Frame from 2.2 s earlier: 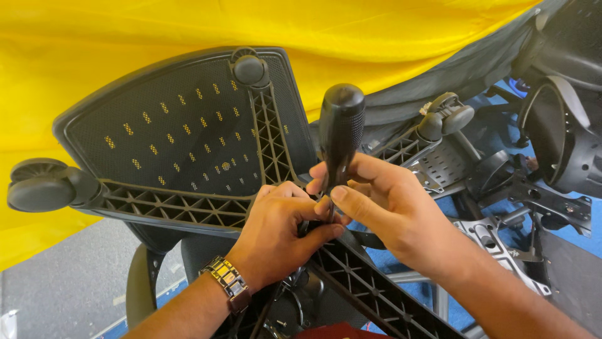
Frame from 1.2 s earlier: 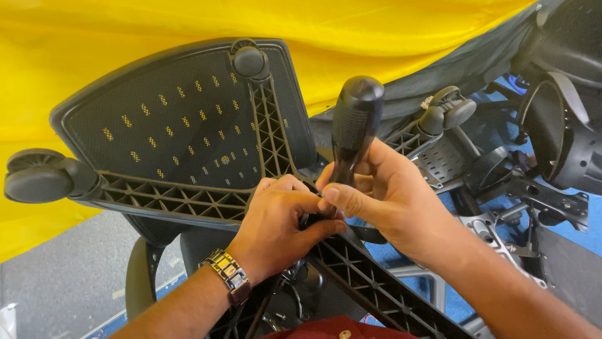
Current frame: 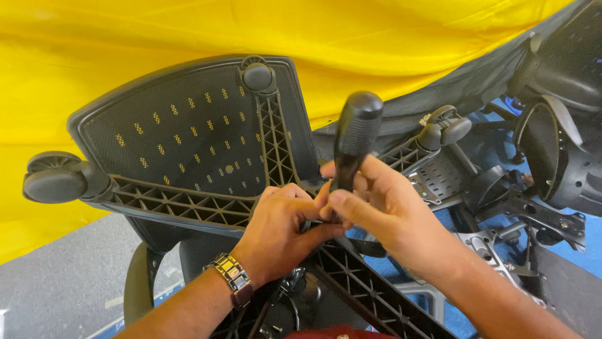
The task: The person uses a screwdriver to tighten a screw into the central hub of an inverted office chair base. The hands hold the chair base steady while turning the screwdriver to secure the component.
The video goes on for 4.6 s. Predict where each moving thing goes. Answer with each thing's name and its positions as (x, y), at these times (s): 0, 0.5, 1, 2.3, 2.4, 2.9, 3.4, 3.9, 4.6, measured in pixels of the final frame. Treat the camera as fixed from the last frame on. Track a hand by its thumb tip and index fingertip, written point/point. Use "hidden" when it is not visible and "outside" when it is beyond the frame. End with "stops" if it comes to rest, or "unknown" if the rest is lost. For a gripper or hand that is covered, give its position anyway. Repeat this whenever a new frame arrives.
black-handled screwdriver: (354, 146) (352, 142) (342, 143) (360, 141) (359, 138) (353, 140) (361, 138) (358, 136) (368, 136)
left hand: (340, 235)/(339, 227) (340, 231)/(337, 219) (342, 236)/(335, 221) (341, 230)/(340, 222) (339, 231)/(338, 221) (341, 236)/(338, 223) (340, 231)/(336, 214) stops
right hand: (338, 195)/(325, 174) (340, 194)/(327, 173) (342, 194)/(332, 177) (350, 190)/(331, 170) (348, 187)/(326, 173) (341, 193)/(331, 174) (348, 193)/(339, 180) (348, 189)/(332, 171) (339, 192)/(346, 163)

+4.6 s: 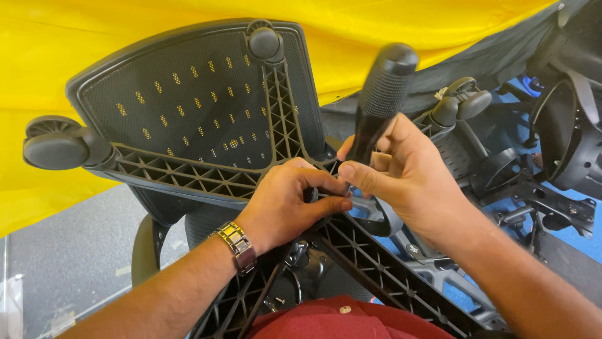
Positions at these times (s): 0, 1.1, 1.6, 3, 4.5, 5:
black-handled screwdriver: (378, 108) (462, 74) (423, 103) (381, 137) (391, 125) (381, 123)
left hand: (344, 209)/(343, 194) (338, 211)/(340, 204) (340, 226)/(351, 224) (340, 229)/(344, 226) (353, 226)/(357, 216) (349, 224)/(354, 216)
right hand: (346, 168)/(353, 138) (409, 127)/(398, 113) (388, 157)/(369, 135) (372, 187)/(337, 167) (381, 172)/(355, 161) (378, 174)/(347, 158)

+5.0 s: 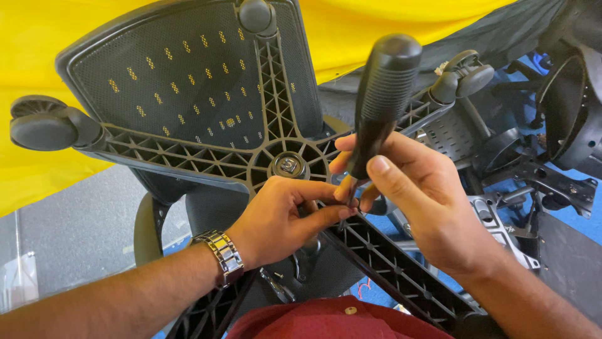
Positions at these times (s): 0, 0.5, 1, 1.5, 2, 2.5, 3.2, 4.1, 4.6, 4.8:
black-handled screwdriver: (380, 110) (377, 111) (380, 116) (378, 111) (373, 111) (367, 112) (361, 112) (357, 117) (359, 114) (350, 108)
left hand: (346, 216)/(351, 207) (344, 222)/(348, 214) (343, 224)/(344, 221) (346, 223)/(351, 218) (348, 224)/(354, 215) (349, 221)/(346, 220) (350, 221)/(349, 221) (350, 226)/(345, 220) (350, 230)/(344, 223) (349, 223)/(347, 222)
right hand: (375, 165)/(344, 148) (369, 165)/(342, 151) (367, 168)/(344, 158) (365, 167)/(345, 158) (357, 167)/(342, 156) (355, 168)/(337, 160) (355, 175)/(337, 157) (348, 181)/(353, 158) (347, 183)/(359, 158) (367, 164)/(332, 141)

